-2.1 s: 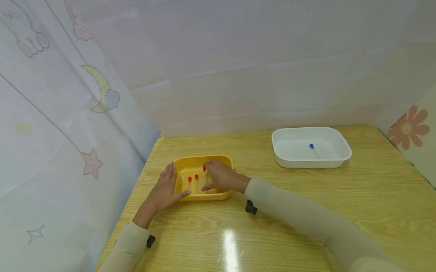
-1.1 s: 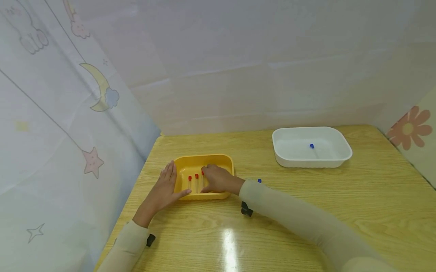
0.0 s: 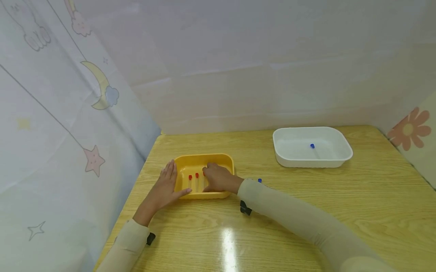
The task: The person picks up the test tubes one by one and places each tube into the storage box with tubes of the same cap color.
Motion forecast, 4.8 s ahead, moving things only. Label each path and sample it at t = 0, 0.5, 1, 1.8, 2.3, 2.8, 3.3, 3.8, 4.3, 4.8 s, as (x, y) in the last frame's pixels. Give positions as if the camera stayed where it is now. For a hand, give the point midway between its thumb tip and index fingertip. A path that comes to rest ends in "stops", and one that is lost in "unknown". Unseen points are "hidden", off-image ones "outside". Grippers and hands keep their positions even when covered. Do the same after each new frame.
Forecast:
right hand: (208, 186) (208, 186) (207, 185) (208, 179) (211, 178) (215, 177) (222, 176) (232, 175) (243, 174) (256, 173)

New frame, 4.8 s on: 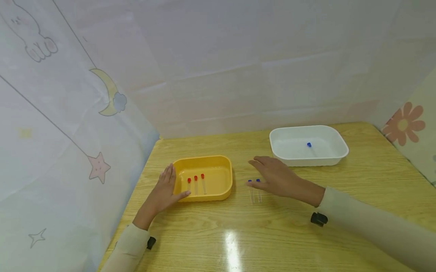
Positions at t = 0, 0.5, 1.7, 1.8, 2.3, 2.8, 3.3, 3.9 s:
right hand: (254, 173) (267, 169) (295, 162) (298, 161) (310, 156) (322, 151) (328, 146) (331, 144)

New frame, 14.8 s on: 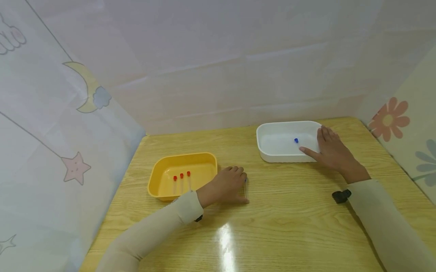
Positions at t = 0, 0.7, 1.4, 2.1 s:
clear test tube with blue cap: (245, 189) (252, 182) (255, 171) (260, 160)
left hand: (250, 191) (256, 183) (259, 172) (265, 161)

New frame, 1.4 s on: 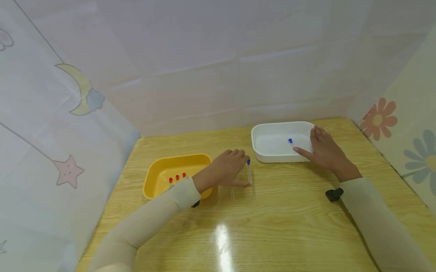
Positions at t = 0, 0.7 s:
clear test tube with blue cap: (249, 172) (255, 160)
left hand: (254, 172) (259, 161)

